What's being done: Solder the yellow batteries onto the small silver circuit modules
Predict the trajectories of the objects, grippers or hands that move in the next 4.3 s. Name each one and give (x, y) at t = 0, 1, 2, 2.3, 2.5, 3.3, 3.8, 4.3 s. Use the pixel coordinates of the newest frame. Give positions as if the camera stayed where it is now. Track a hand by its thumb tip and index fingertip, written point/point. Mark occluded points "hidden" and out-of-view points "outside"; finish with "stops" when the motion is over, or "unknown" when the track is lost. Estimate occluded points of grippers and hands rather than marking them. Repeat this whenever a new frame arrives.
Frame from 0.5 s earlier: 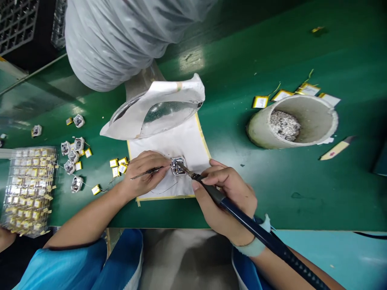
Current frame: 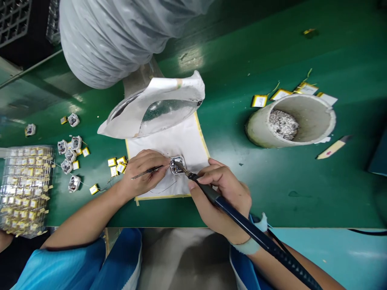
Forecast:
dark blue soldering iron: (242, 220) (241, 220) (244, 218) (241, 218) (240, 218) (256, 216) (234, 195) (346, 197)
metal tweezers: (148, 172) (146, 169) (146, 165) (147, 165) (147, 165) (178, 169) (95, 138) (113, 157)
small silver circuit module: (177, 165) (177, 166) (178, 165) (177, 166) (175, 165) (175, 168) (93, 134) (63, 125)
left hand: (169, 166)/(172, 163) (169, 164)/(173, 162) (169, 163)/(170, 159) (170, 162)/(172, 159) (170, 163)/(172, 160) (175, 175)/(176, 161) (103, 137)/(98, 127) (112, 160)/(114, 154)
right hand: (192, 179)/(202, 185) (191, 179)/(201, 184) (195, 179)/(205, 184) (192, 178)/(202, 184) (192, 178)/(202, 184) (212, 175)/(222, 180) (203, 173)/(216, 176) (279, 176)/(294, 184)

